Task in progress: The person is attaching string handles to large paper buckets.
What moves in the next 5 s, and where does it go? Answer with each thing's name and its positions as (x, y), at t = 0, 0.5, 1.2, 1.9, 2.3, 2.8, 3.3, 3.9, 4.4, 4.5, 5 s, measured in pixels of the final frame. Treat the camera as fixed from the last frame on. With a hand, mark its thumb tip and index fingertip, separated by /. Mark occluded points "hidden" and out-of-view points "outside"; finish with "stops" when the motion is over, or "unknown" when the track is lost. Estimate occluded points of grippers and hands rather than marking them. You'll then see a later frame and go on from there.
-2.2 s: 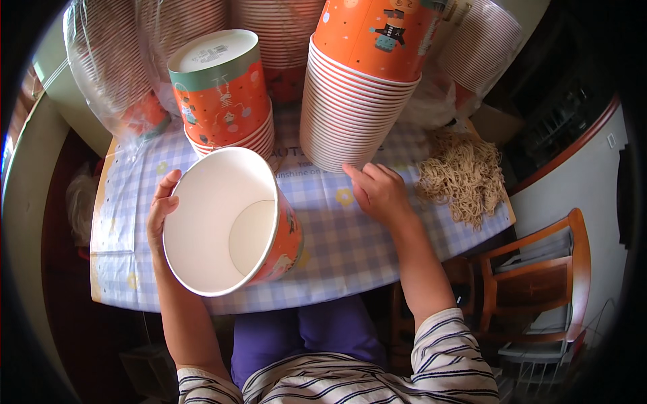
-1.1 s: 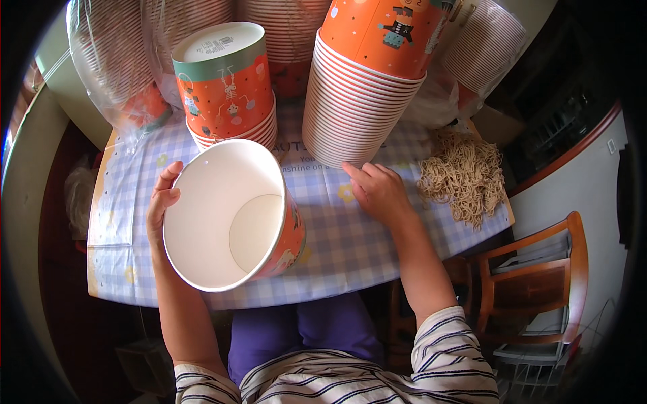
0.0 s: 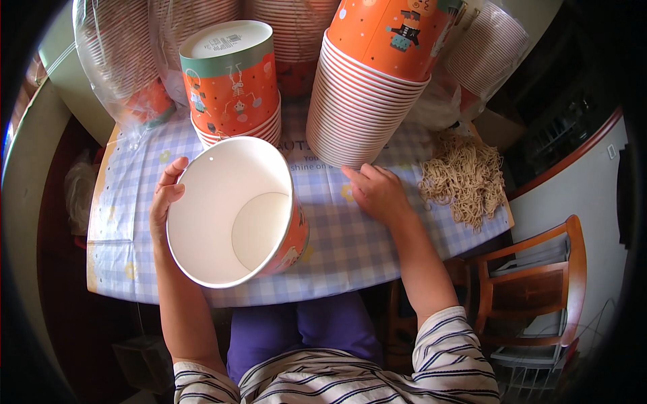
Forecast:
orange paper bucket with white interior: hidden hidden (238, 213) (277, 215) (274, 209) (269, 201) (271, 204) (276, 207) (279, 204) (279, 204) (275, 223)
piece of tan string: hidden hidden hidden hidden hidden hidden hidden (476, 121) (524, 78) (535, 92) (350, 293)
right hand: (357, 184)/(346, 167) (356, 185)/(346, 170) (352, 185)/(344, 172) (358, 169)/(359, 165) (365, 162)/(371, 165) (433, 169)/(434, 171) (414, 159)/(412, 155) (511, 71)/(507, 70) unknown

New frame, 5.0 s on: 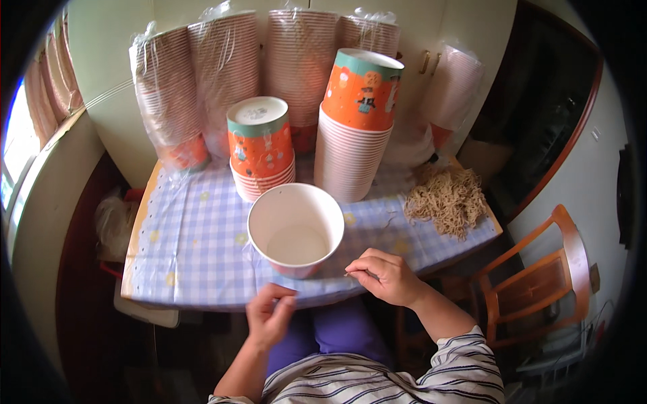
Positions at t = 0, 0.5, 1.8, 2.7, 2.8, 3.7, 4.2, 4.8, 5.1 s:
orange paper bucket with white interior: (295, 229) (295, 229) (295, 229) (317, 238) (321, 241) stops
piece of tan string: (349, 275) (338, 298) (336, 305) (330, 223) (319, 222) (284, 226) (280, 222) (298, 229) (295, 264)
left hand: (287, 295)/(290, 295) (332, 300)/(340, 298) (329, 310)/(330, 307) (275, 223)/(274, 210) (278, 228)/(279, 218) (269, 230)/(276, 224) (272, 231)/(277, 225) (259, 234)/(263, 238) (257, 254)/(261, 259)
right hand: (355, 272)/(353, 267) (347, 297)/(344, 293) (342, 309)/(344, 303) (329, 225)/(329, 225) (319, 225)/(320, 225) (291, 223)/(293, 226) (287, 222)/(288, 226) (317, 247)/(320, 236) (315, 324)/(312, 309)

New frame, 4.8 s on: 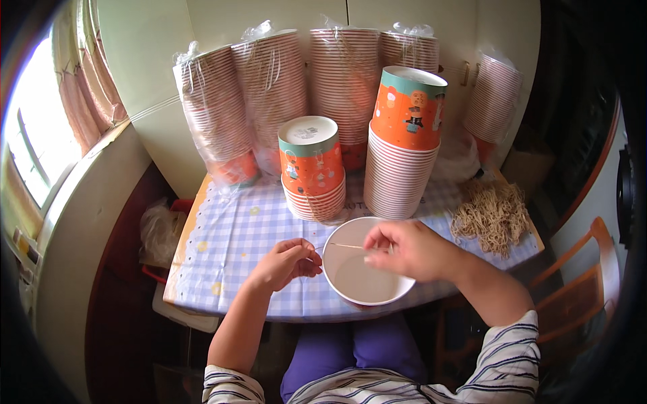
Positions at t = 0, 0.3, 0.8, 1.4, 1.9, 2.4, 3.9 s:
orange paper bucket with white interior: (369, 262) (372, 264) (365, 240) (355, 239) (355, 239) (355, 239) (329, 231)
piece of tan string: (349, 246) (344, 280) (333, 280) (331, 285) (332, 287) (332, 289) (327, 284)
left hand: (309, 249)/(313, 253) (306, 269)/(310, 274) (330, 289)/(334, 292) (331, 304)/(333, 299) (328, 304)/(328, 297) (327, 286)/(331, 271) (321, 287)/(323, 284)
right hand: (367, 265)/(370, 254) (358, 339)/(356, 324) (335, 312)/(334, 310) (333, 299)/(338, 293) (338, 297)/(342, 293) (337, 302)/(337, 298) (336, 277)/(328, 275)

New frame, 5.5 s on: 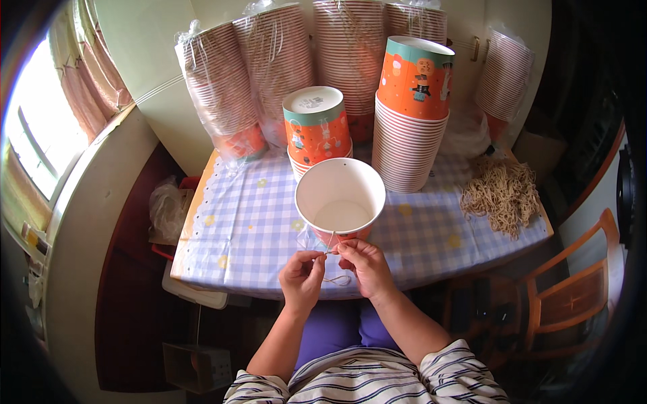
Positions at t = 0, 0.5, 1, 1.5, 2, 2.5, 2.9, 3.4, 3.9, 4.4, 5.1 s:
piece of tan string: (332, 256) (331, 253) (330, 253) (329, 254) (329, 253) (330, 253) (330, 253) (331, 259) (336, 263) (337, 270) (337, 248)
left hand: (321, 258)/(320, 254) (329, 255)/(328, 248) (325, 250)/(325, 245) (326, 255)/(326, 247) (323, 252)/(326, 250) (321, 255)/(324, 253) (321, 257)/(325, 256) (328, 270)/(328, 265) (333, 276)/(334, 275) (341, 288)/(340, 284) (338, 240)/(335, 237)
right hand: (342, 245)/(337, 246) (340, 246)/(335, 247) (341, 246)/(337, 247) (337, 248)/(334, 250) (340, 245)/(337, 248) (342, 244)/(338, 245) (342, 243)/(340, 244) (338, 257)/(335, 255) (333, 252)/(332, 253) (336, 231)/(334, 234) (341, 238)/(337, 240)

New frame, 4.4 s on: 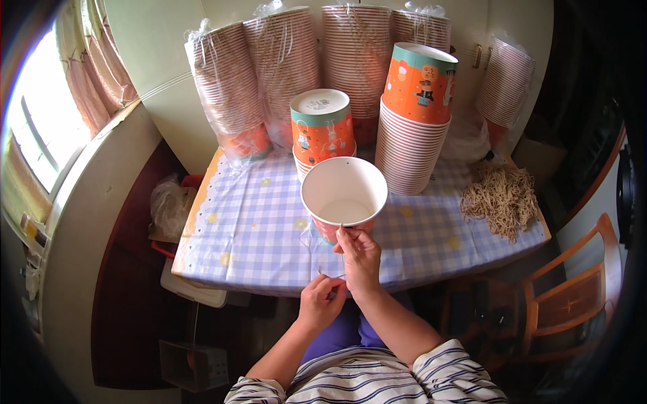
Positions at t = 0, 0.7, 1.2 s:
piece of tan string: (340, 269) (340, 247) (333, 264)
left hand: (343, 287)/(342, 283) (341, 239)/(338, 237) (330, 230)/(327, 219)

